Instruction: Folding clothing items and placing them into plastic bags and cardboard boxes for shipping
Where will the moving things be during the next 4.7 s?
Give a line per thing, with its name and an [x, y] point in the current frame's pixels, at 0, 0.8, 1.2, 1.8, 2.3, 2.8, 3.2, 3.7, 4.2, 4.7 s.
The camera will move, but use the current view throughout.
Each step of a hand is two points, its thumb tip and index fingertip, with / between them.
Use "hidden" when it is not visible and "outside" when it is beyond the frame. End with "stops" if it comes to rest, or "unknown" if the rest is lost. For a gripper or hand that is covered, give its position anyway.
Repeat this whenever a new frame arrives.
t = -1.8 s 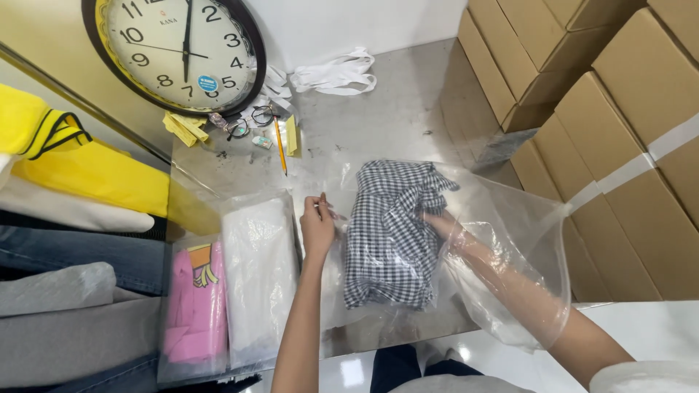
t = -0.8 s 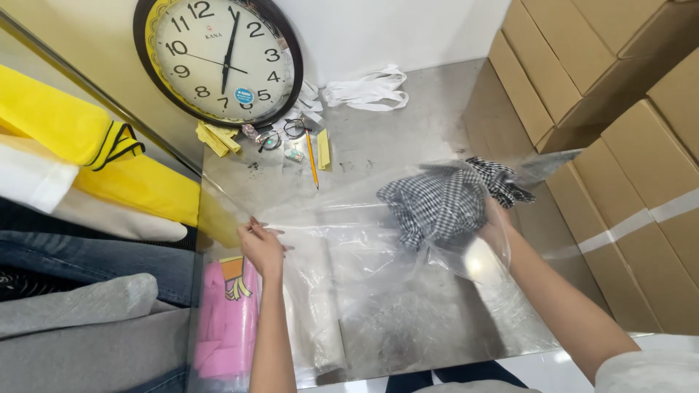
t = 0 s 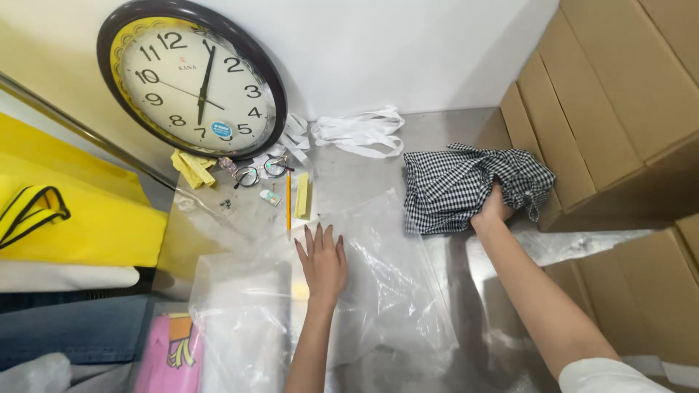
black-and-white checkered garment: [472, 188] [461, 139] stops
clear plastic zip bag: [325, 295] [324, 289] [326, 294] [333, 300] [403, 313] [404, 308] [404, 285] [387, 281] [407, 285] [394, 297]
left hand: [339, 243]/[331, 227] [355, 241]/[352, 225] [361, 256]/[359, 236] [378, 310]/[361, 278] [426, 356]/[420, 301] [413, 347]/[412, 341] [427, 385]/[415, 376] [363, 371]/[365, 363] [319, 366]/[330, 344] [449, 375]/[451, 390]
right hand: [496, 171]/[506, 193] [491, 123]/[492, 146] [486, 180]/[500, 187] [431, 307]/[443, 303] [503, 343]/[502, 346] [488, 376]/[487, 373] [456, 370]/[460, 374] [513, 333]/[516, 329] [512, 349]/[505, 342] outside/[468, 389]

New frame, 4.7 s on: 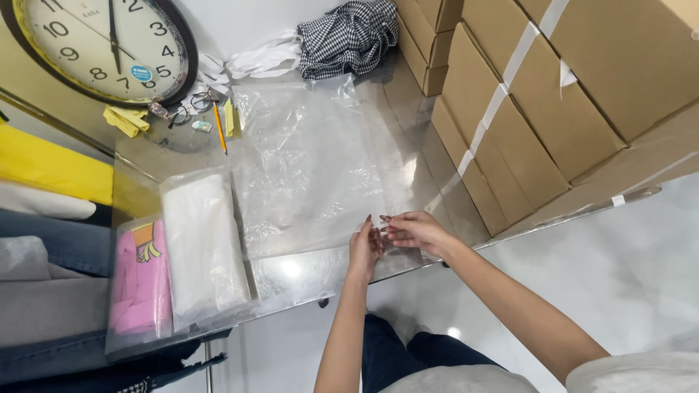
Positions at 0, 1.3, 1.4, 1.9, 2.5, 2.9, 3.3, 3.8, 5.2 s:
clear plastic zip bag: [311, 164] [312, 162] [311, 162] [325, 160] [337, 160] [336, 165] [346, 196] [346, 181] [344, 178]
left hand: [371, 216]/[376, 228] [386, 220]/[391, 232] [385, 219]/[389, 232] [339, 223]/[340, 230] [302, 255]/[306, 260] [387, 257]/[392, 263] [242, 227]/[244, 242] [264, 263]/[267, 265] [301, 231]/[287, 212]
right hand: [386, 219]/[388, 223] [383, 219]/[383, 229] [385, 220]/[383, 230] [413, 203]/[412, 211] [441, 187]/[440, 195] [385, 231]/[389, 208] [428, 214]/[422, 212] [439, 173]/[447, 160] [420, 187]/[420, 170]

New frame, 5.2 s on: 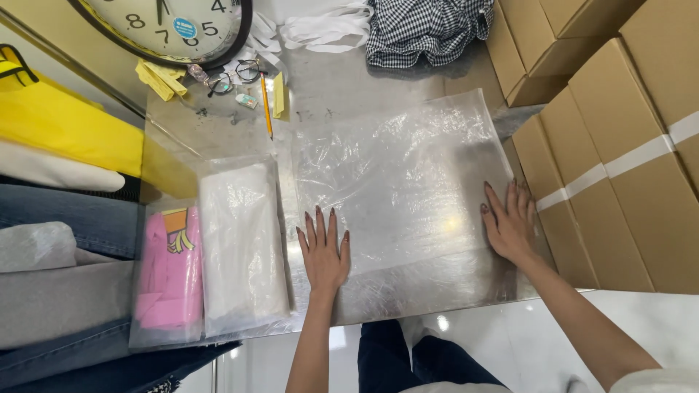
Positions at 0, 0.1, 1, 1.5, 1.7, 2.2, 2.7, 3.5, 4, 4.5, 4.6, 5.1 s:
left hand: [347, 234]/[333, 211] [343, 234]/[330, 210] [338, 209]/[306, 195] [340, 205]/[320, 192] [309, 179]/[298, 163] [300, 140]/[302, 145] [291, 135]/[289, 136] [324, 157]/[311, 137] [392, 209]/[383, 184] [346, 244]/[337, 218] [340, 245]/[331, 220] [392, 207]/[387, 181]
right hand: [484, 206]/[485, 186] [484, 209]/[489, 187] [317, 200]/[299, 185] [308, 166]/[292, 150] [359, 141]/[340, 121] [449, 123]/[441, 104] [450, 124]/[449, 106] [470, 124]/[469, 101] [396, 198]/[385, 174] [476, 212]/[479, 186] [488, 208]/[496, 186] [501, 187]/[515, 177]

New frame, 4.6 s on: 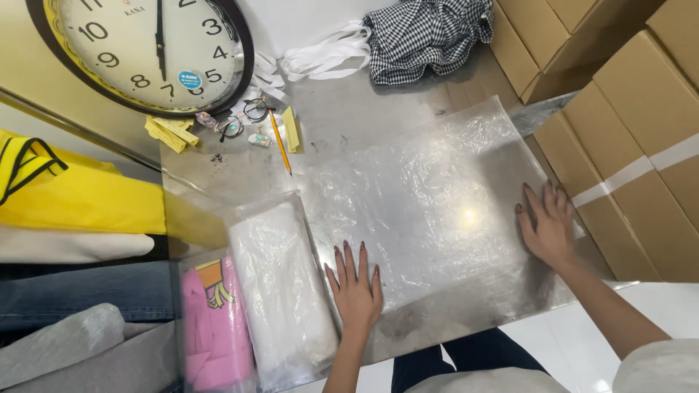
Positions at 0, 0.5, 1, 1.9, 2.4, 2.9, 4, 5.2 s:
clear plastic zip bag: [428, 207] [435, 206] [463, 195] [474, 184] [442, 205] [412, 219] [405, 221] [423, 223]
left hand: [376, 270]/[363, 245] [422, 222]/[412, 197] [465, 204]/[450, 181] [452, 145]/[435, 123] [438, 222]/[419, 192] [371, 239]/[359, 215] [415, 262]/[393, 242] [386, 229]/[374, 208]
right hand: [521, 209]/[525, 185] [527, 183]/[539, 170] [541, 166]/[543, 167] [553, 162]/[557, 164] [478, 173]/[483, 174] [383, 241]/[386, 241] [432, 247]/[416, 226] [404, 230]/[391, 211]

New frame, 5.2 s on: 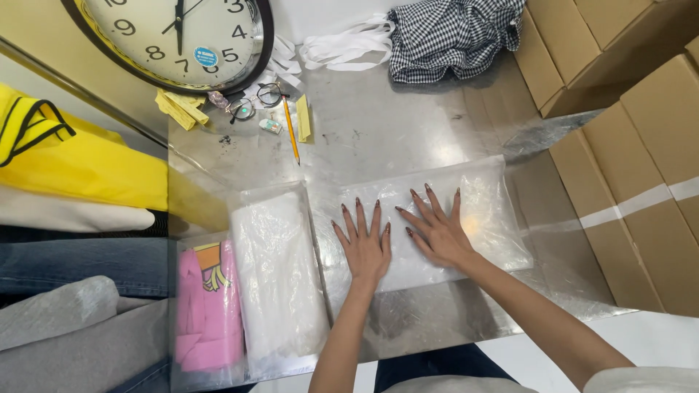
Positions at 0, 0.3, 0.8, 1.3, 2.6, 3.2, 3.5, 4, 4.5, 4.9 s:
clear plastic zip bag: [428, 225] [426, 226] [426, 226] [429, 223] [393, 279] [255, 328] [252, 289] [291, 275] [278, 274] [264, 278]
pink garment in clear bag: [209, 306] [209, 306] [209, 306] [209, 306] [209, 306] [209, 306] [215, 310] [221, 291] [320, 257] [313, 274]
left hand: [389, 227]/[379, 205] [389, 227]/[379, 203] [390, 226]/[378, 205] [347, 220]/[330, 219] [364, 323]/[356, 304] [194, 367]/[197, 344] [215, 325]/[225, 310] [258, 301]/[263, 288] [224, 272]/[226, 266] [204, 273]/[209, 277]
right hand: [408, 230]/[397, 209] [439, 211]/[429, 190] [460, 201]/[459, 176] [510, 194]/[521, 183] [400, 219]/[396, 215] [280, 215]/[278, 222] [252, 252]/[255, 244] [258, 298]/[251, 279] [320, 286]/[304, 271] [304, 310]/[294, 292]

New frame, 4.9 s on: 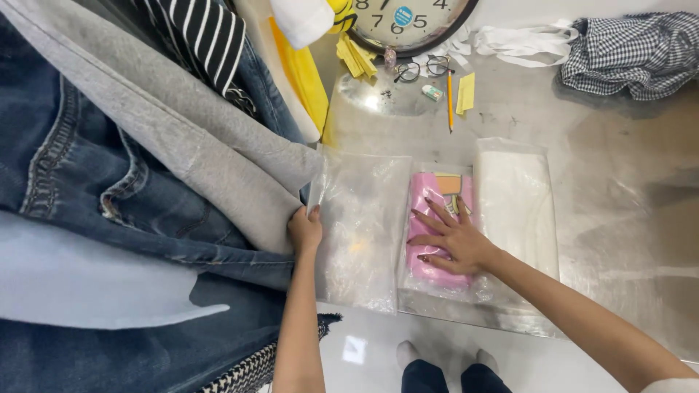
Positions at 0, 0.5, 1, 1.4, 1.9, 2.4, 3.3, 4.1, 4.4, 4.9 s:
clear plastic zip bag: [360, 231] [354, 232] [343, 224] stops
white garment in clear bag: [517, 227] [517, 227] [517, 227] [514, 231] [573, 249] outside [641, 209] [633, 179] [564, 174] [527, 193]
left hand: [315, 207]/[315, 214] [321, 219]/[303, 205] [406, 267]/[405, 239] [416, 271]/[403, 240] [474, 278]/[469, 222] [625, 250]/[630, 213] [585, 200]/[550, 199] [541, 170]/[536, 186] [503, 152]/[487, 164] [499, 190]/[460, 177]
right hand: [419, 260]/[408, 243] [419, 254]/[408, 241] [524, 225]/[534, 207] [534, 232]/[548, 237] [575, 236]/[581, 232] [680, 195]/[650, 202] [680, 208]/[671, 206] [628, 172]/[604, 181] [561, 181]/[540, 185] [675, 269]/[690, 249]

